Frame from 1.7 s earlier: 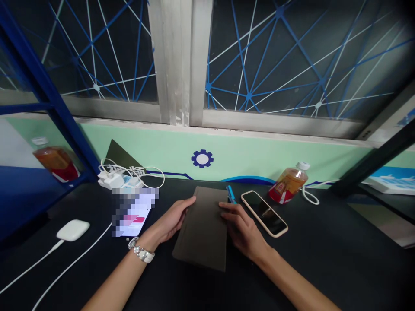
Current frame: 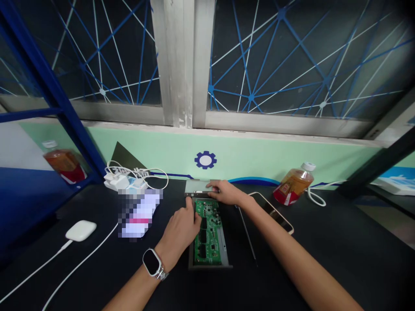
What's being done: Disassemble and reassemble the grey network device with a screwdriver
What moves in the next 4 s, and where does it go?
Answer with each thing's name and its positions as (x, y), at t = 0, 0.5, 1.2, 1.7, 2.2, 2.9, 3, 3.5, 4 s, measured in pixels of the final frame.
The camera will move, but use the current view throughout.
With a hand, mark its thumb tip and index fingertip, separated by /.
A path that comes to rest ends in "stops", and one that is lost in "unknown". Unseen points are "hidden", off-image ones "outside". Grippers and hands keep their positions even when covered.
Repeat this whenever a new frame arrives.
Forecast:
grey network device with green circuit board: (209, 233) (209, 233) (207, 244) stops
blue-handled screwdriver: (243, 218) (245, 219) (223, 178) (220, 180) stops
left hand: (196, 214)/(192, 204) (208, 201)/(208, 201) (215, 201)/(219, 197) (215, 201)/(220, 200) (215, 201)/(218, 200) (215, 201)/(216, 201) (215, 201)/(216, 201) (215, 201)/(215, 202) (214, 197)/(220, 194)
right hand: (213, 194)/(211, 189) (234, 210)/(242, 213) (216, 175)/(219, 170) (215, 178)/(216, 170) (217, 177)/(219, 176) (211, 174)/(225, 181) (210, 174)/(225, 181) (211, 176)/(218, 180) (213, 177)/(214, 180)

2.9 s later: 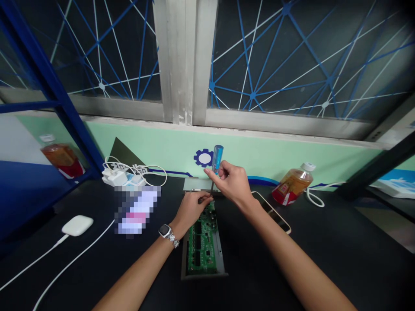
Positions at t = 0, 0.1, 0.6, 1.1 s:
right hand: (208, 172)/(223, 178) (208, 172)/(223, 179) (208, 173)/(216, 178) (211, 175)/(211, 177)

